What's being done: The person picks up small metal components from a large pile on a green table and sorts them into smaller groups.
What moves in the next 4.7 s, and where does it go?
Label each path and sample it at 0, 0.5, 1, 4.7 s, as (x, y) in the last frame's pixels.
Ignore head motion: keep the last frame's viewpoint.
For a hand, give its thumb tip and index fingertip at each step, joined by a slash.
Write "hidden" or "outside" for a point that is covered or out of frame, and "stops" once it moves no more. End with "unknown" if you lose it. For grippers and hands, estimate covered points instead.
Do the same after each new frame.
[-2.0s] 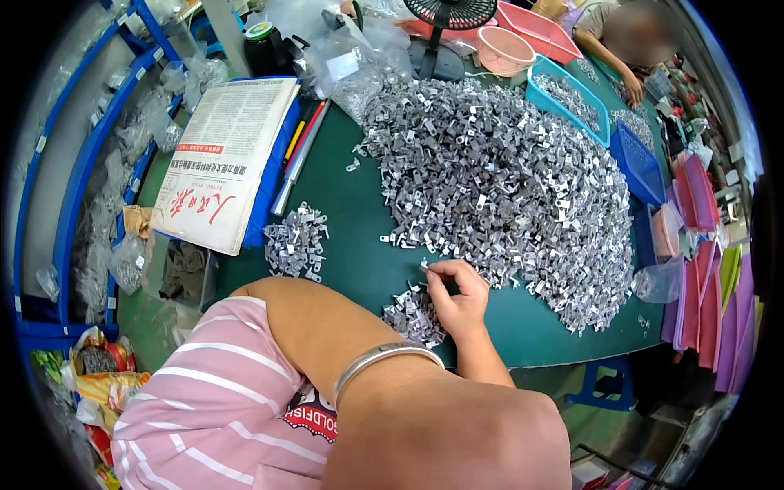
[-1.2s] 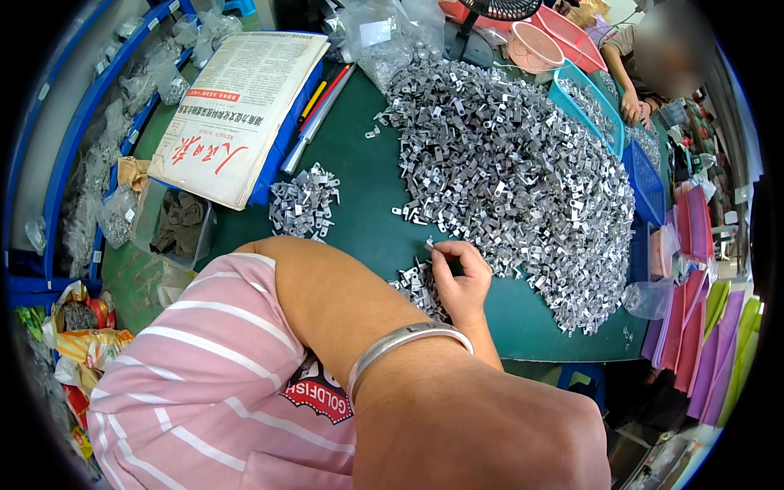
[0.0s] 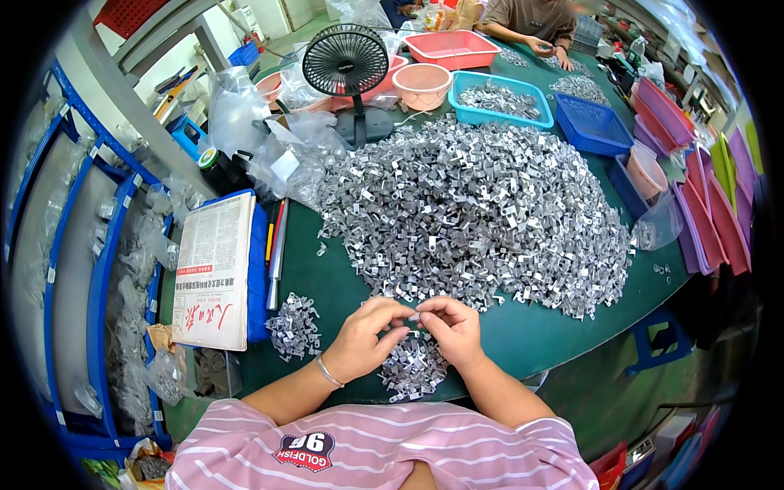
small silver metal bracket: (414, 316) (420, 302) (426, 289) hidden
left hand: (407, 331)/(411, 310) (417, 356)/(431, 359) outside (391, 471)/(389, 461)
right hand: (422, 316)/(416, 308) (420, 310)/(417, 303) (433, 296)/(431, 291) unknown

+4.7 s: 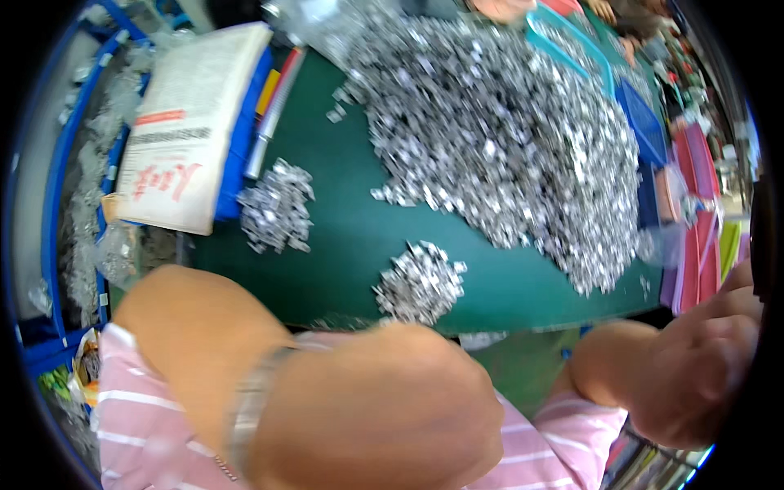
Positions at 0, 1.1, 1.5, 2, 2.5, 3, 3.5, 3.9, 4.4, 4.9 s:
small silver metal bracket: hidden hidden hidden hidden (390, 254) (390, 254) (346, 194) hidden hidden hidden
small silver metal bracket: hidden hidden hidden hidden hidden hidden hidden (501, 246) (473, 265) hidden
left hand: (416, 443)/(414, 430) (377, 320)/(408, 241) (376, 305)/(402, 247) (389, 298)/(396, 257) (384, 267)/(385, 249) (384, 263)/(386, 246) (340, 197)/(347, 187) (279, 184)/(287, 179) (279, 179)/(284, 175) (385, 245)/(396, 236)

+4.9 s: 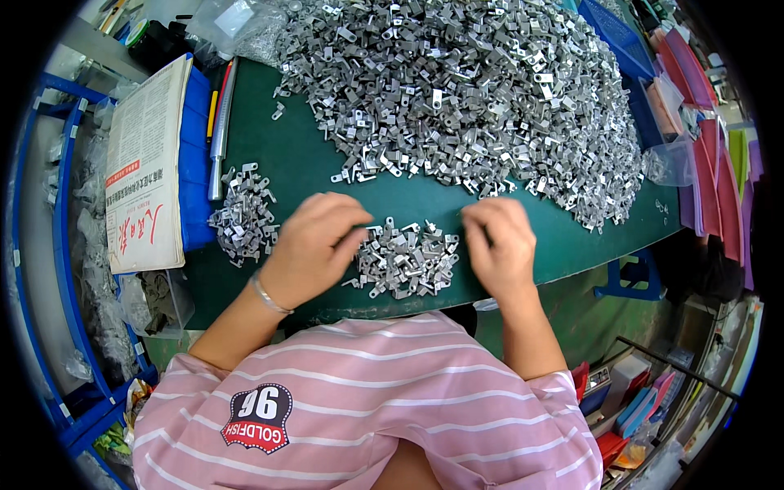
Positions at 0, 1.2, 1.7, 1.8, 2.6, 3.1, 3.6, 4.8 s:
small silver metal bracket: hidden (488, 193) (479, 206) (472, 213) hidden hidden hidden hidden
small silver metal bracket: hidden hidden hidden hidden (478, 182) (472, 192) (423, 241) hidden
left hand: (356, 229)/(363, 218) (405, 253)/(420, 249) (407, 252)/(417, 248) (411, 254)/(419, 249) (409, 251)/(419, 239) (407, 248)/(411, 228) (413, 251)/(422, 228) (401, 242)/(410, 229)
right hand: (467, 224)/(466, 217) (480, 201)/(497, 190) (478, 214)/(491, 205) (469, 221)/(494, 205) (486, 178)/(491, 173) (483, 199)/(487, 196) (440, 251)/(441, 246) (456, 229)/(470, 227)

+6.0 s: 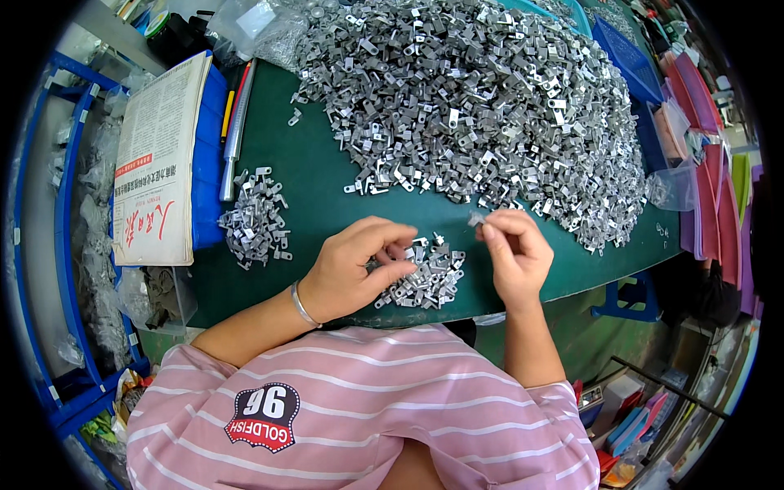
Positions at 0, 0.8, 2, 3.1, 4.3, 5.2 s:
left hand: (409, 269)/(412, 247) (411, 274)/(416, 263) (413, 323)/(419, 223) (421, 310)/(419, 227) (415, 303)/(427, 245) (393, 282)/(407, 230)
right hand: (480, 229)/(484, 224) (477, 199)/(474, 199) (399, 300)/(399, 252) (416, 293)/(406, 256) (428, 285)/(429, 267) (410, 294)/(420, 264)

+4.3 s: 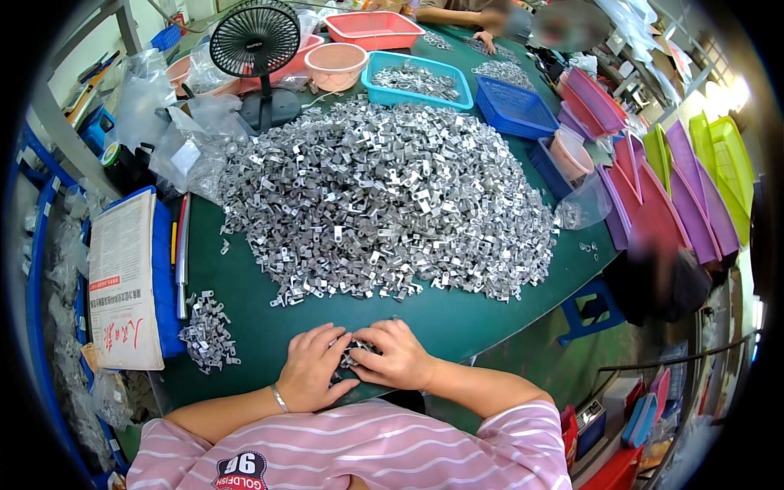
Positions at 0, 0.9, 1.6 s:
small heap of metal brackets: (353, 358) (337, 353) (338, 351)
left hand: (353, 385)/(348, 336) (331, 371)/(329, 327) (331, 371)/(330, 326)
right hand: (359, 368)/(354, 353) (345, 378)/(346, 352) (347, 367)/(345, 347)

